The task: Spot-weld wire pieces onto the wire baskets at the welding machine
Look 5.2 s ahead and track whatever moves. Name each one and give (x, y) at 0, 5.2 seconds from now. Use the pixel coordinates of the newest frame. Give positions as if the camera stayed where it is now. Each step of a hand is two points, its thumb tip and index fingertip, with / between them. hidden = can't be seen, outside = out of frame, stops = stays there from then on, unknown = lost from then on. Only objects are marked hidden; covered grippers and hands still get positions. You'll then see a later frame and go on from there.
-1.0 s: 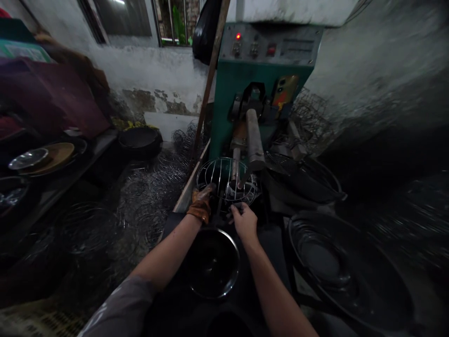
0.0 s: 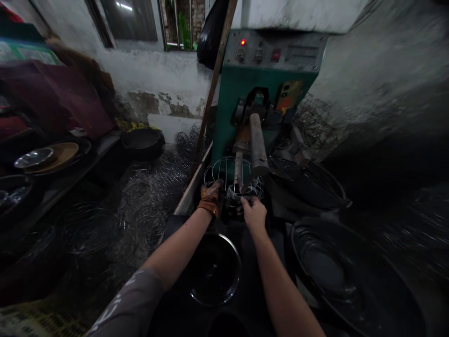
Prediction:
right hand: (240, 195)/(242, 200) (232, 206)/(233, 212)

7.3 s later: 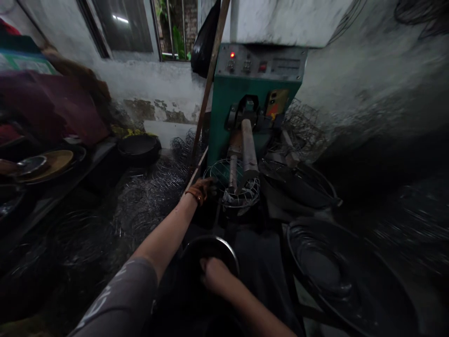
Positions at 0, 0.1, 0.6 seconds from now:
left hand: (215, 177)/(210, 174) (216, 179)/(212, 174) (214, 187)/(206, 183)
right hand: (207, 275)/(202, 273) (204, 292)/(202, 290) (215, 243)/(217, 246)

